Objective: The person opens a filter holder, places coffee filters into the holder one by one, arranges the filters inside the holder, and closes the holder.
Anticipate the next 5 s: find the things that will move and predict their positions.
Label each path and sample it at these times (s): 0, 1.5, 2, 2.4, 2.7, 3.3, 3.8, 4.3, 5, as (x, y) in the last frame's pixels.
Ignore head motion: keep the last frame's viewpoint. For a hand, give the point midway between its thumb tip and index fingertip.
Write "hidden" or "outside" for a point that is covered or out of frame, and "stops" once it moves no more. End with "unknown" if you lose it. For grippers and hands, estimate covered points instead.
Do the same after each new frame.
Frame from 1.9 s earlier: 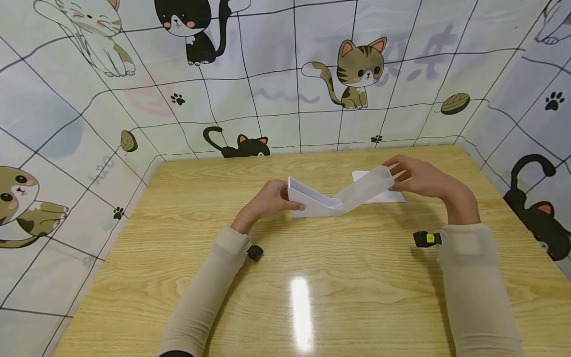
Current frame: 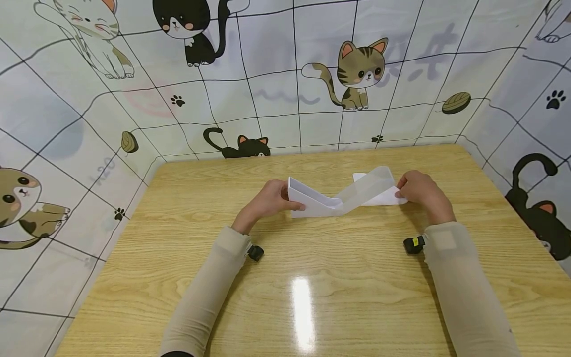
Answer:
white paper coffee filter: (378, 191) (383, 181) (384, 173) (383, 161) (383, 155) (380, 148) (377, 146) (372, 147) (361, 154)
right hand: (403, 191) (413, 182) (413, 174) (413, 164) (414, 157) (413, 148) (411, 145) (406, 145) (395, 150)

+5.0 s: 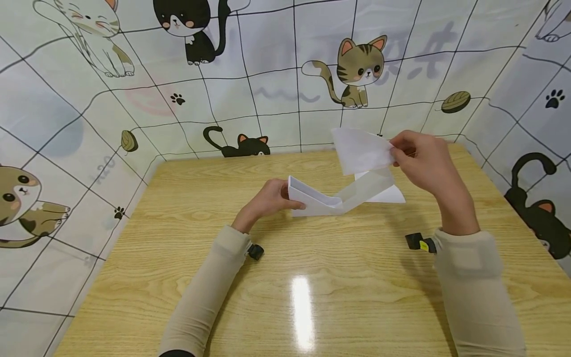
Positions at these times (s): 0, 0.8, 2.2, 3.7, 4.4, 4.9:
white paper coffee filter: (360, 152) (344, 159) (328, 165) (316, 179) (316, 186) (313, 189)
right hand: (394, 149) (378, 155) (359, 164) (345, 178) (345, 185) (341, 187)

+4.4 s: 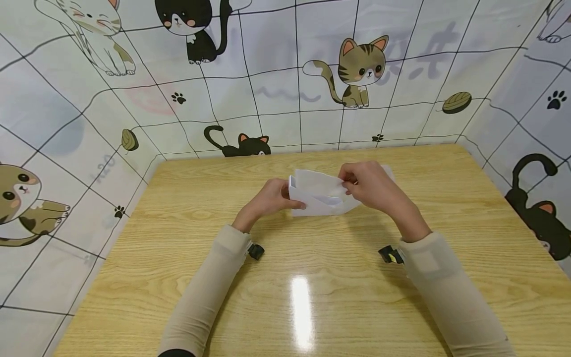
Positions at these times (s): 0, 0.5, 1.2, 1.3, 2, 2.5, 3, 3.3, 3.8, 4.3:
white paper coffee filter: (317, 185) (314, 188) (312, 189) (312, 189) (311, 191) (310, 191) (310, 193) stops
right hand: (346, 185) (342, 187) (337, 190) (336, 191) (334, 195) (333, 198) (331, 200) (328, 203) (324, 207) (323, 209)

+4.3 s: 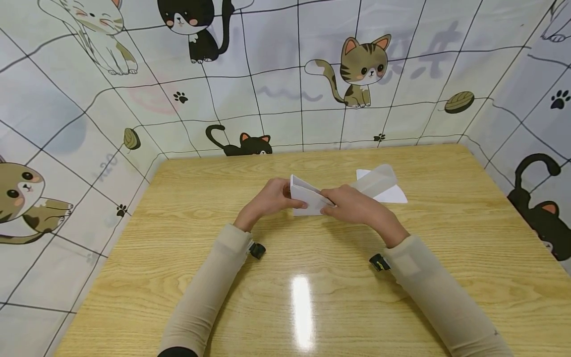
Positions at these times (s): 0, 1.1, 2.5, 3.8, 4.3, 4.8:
right hand: (324, 209) (325, 205) (365, 162) (401, 157) (402, 171) (403, 183)

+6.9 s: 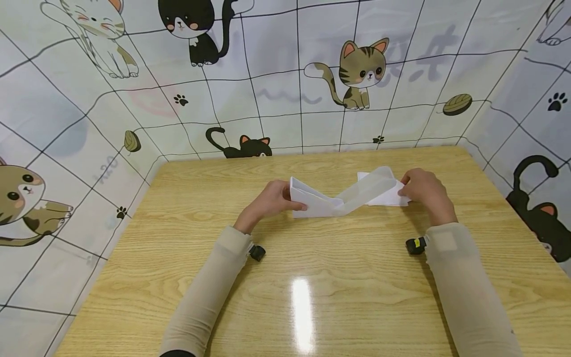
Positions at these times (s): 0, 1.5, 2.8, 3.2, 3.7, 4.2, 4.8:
white paper coffee filter: (382, 191) (385, 176) (385, 149) (382, 147) (378, 145) (375, 144) (369, 146)
right hand: (406, 189) (418, 176) (420, 152) (417, 149) (413, 147) (411, 146) (405, 146)

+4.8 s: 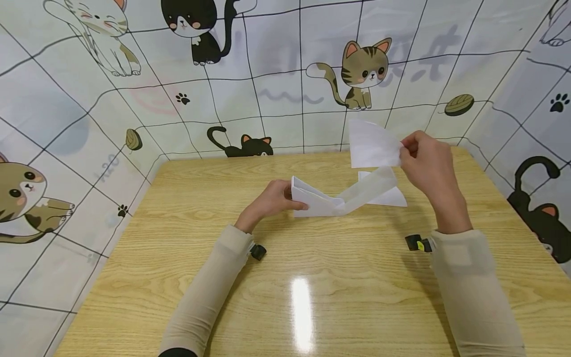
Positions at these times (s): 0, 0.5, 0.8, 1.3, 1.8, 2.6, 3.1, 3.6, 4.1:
white paper coffee filter: (371, 146) (369, 146) (368, 145) (365, 145) (357, 149) (340, 157) (331, 161) (324, 165) (316, 172)
right hand: (407, 146) (405, 146) (405, 144) (401, 144) (392, 147) (375, 155) (365, 160) (358, 163) (349, 168)

